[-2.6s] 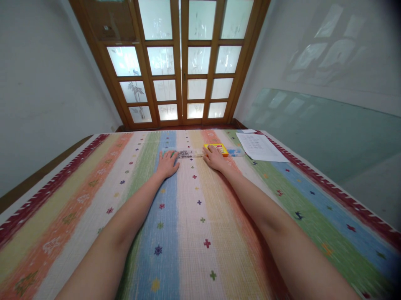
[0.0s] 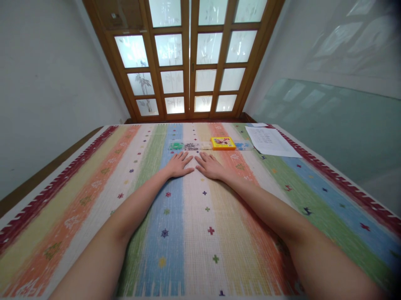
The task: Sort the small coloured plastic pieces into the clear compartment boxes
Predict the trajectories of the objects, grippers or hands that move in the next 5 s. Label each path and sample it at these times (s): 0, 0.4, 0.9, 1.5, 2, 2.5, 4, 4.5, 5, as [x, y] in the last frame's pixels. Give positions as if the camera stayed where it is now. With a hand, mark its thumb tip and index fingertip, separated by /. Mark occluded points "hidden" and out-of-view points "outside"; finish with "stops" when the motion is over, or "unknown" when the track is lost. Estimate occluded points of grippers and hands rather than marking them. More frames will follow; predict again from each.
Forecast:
clear box for blue pieces: [242, 146] [242, 146] [242, 146] [242, 146] [242, 146] [242, 146] [242, 146] [236, 143] [234, 142]
left hand: [193, 170]/[193, 157] [193, 169]/[193, 156] [192, 167]/[192, 155] [193, 168]/[193, 155] [192, 169]/[192, 156] [192, 170]/[193, 156] [191, 166]/[192, 157] [183, 154]/[181, 158] [186, 151]/[182, 143]

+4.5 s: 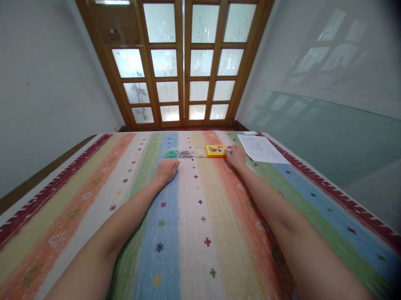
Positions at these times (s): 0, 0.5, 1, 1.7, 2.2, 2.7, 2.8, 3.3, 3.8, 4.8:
yellow plastic box with picture label: [216, 151] [216, 151] [210, 154] [189, 160] stops
clear box for blue pieces: [229, 152] [227, 150] [219, 154] [205, 162] [209, 160] [195, 173] [192, 173] [189, 173] [188, 174] [197, 171]
small clear box for pale yellow pieces: [199, 153] [199, 153] [194, 159] hidden hidden [167, 166] stops
clear box for dark brown pieces: [186, 154] [186, 154] [180, 158] [155, 161] stops
clear box of green pieces: [172, 154] [172, 152] [166, 156] [141, 160] stops
left hand: [178, 162]/[176, 167] [181, 160]/[177, 151] [175, 162]/[171, 153] [177, 172]/[179, 165] [187, 163]/[186, 156] [192, 180]/[192, 168] [190, 180]/[191, 170] [189, 179]/[189, 171] [189, 179]/[188, 169] [188, 180]/[193, 167]
right hand: [227, 149]/[228, 148] [224, 147]/[229, 144] [217, 153]/[221, 149] [211, 159]/[211, 153] [211, 163]/[210, 155] [197, 179]/[193, 170] [196, 180]/[191, 171] [194, 179]/[188, 169] [192, 178]/[189, 170] [202, 162]/[201, 165]

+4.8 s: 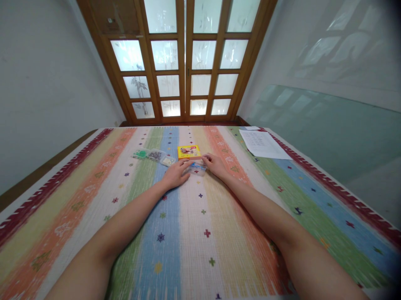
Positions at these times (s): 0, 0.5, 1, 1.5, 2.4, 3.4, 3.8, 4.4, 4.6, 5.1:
yellow plastic box with picture label: [189, 152] [189, 152] [190, 152] [190, 152] hidden [190, 162] [193, 178] [191, 171] [181, 153] [173, 146]
clear box for blue pieces: [198, 165] [208, 159] [209, 156] [209, 157] [205, 158] [211, 157] [207, 158] [208, 158] [205, 158] [199, 164]
bunch of small blue pieces: hidden hidden [209, 157] [208, 156] [201, 158] [212, 162] [206, 160] [207, 160] [205, 161] [199, 168]
left hand: [189, 174]/[194, 162] [182, 167]/[184, 158] [183, 163]/[185, 154] [188, 157]/[185, 147] unknown
right hand: [203, 157]/[202, 160] [216, 150]/[215, 153] [217, 151]/[216, 152] [217, 156]/[215, 155] [210, 158]/[208, 155] [214, 154]/[212, 154] [213, 155]/[211, 154] [214, 155]/[212, 154] [213, 155]/[211, 154] [201, 159]/[201, 157]

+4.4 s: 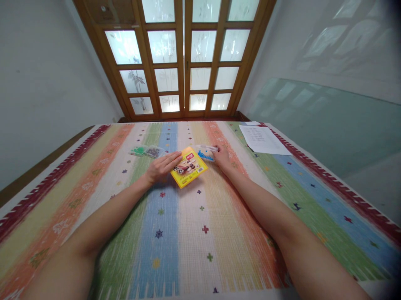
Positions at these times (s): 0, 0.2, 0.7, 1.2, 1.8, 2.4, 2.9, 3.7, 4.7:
yellow plastic box with picture label: [189, 167] [179, 150] [171, 143] [170, 143] [165, 140] [191, 147] [192, 152] [125, 166] [125, 165]
clear box for blue pieces: [207, 154] [204, 155] [197, 161] [185, 171] [196, 153] [217, 145] [212, 147] [170, 161] [138, 166]
bunch of small blue pieces: [206, 157] [204, 157] [197, 165] [192, 167] [185, 170] stops
left hand: [173, 166]/[182, 159] [166, 154]/[170, 143] [162, 143]/[164, 144] [165, 144]/[166, 147] [160, 142]/[161, 139] [188, 147]/[189, 141] [190, 147]/[189, 145] [122, 157]/[122, 155] [127, 164]/[131, 159]
right hand: [212, 151]/[210, 150] [211, 151]/[210, 150] [200, 155]/[200, 154] [187, 164]/[189, 164] [204, 149]/[203, 150] [222, 141]/[221, 140] [215, 148]/[216, 144] [177, 165]/[176, 160] [146, 176]/[141, 175]

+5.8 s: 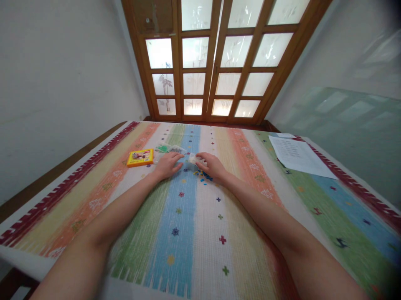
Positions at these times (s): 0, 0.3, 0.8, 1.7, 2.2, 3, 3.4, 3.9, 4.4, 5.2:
small clear box for pale yellow pieces: [194, 158] [197, 160] [196, 163] [192, 162] [204, 170] [171, 154] [165, 154] [170, 153] [177, 152] [190, 150]
clear box for dark brown pieces: [176, 150] [176, 150] [176, 150] [176, 150] [176, 150] [176, 150] [176, 150] [176, 150] [179, 152] [202, 159]
left hand: [182, 164]/[185, 158] [201, 163]/[201, 155] [199, 162]/[196, 158] [188, 163]/[192, 150] [197, 171]/[208, 167] [168, 150]/[165, 147] [162, 157]/[161, 152] [164, 155]/[164, 153] [173, 156]/[180, 148] [200, 163]/[204, 154]
right hand: [197, 163]/[196, 157] [203, 165]/[199, 160] [201, 167]/[198, 163] [212, 154]/[208, 156] [218, 151]/[214, 155] [204, 159]/[201, 158] [194, 160]/[190, 159] [200, 172]/[195, 170] [201, 169]/[197, 169] [211, 160]/[208, 158]

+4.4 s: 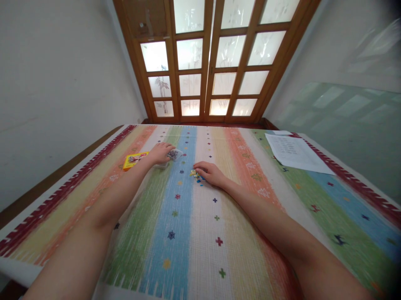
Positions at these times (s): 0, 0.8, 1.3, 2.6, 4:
small clear box for pale yellow pieces: [165, 154] [176, 152] stops
clear box for dark brown pieces: [174, 154] [197, 160] [198, 159] [205, 158] [195, 156]
bunch of small dark brown pieces: hidden hidden hidden [204, 162] [196, 171]
left hand: [168, 158]/[175, 150] [195, 164]/[199, 154] [198, 162]/[198, 150] [199, 165]/[201, 146] [184, 144]/[190, 147]
right hand: [197, 170]/[192, 170] [206, 161]/[203, 159] [205, 163]/[204, 157] [214, 153]/[212, 155] [207, 162]/[203, 154]

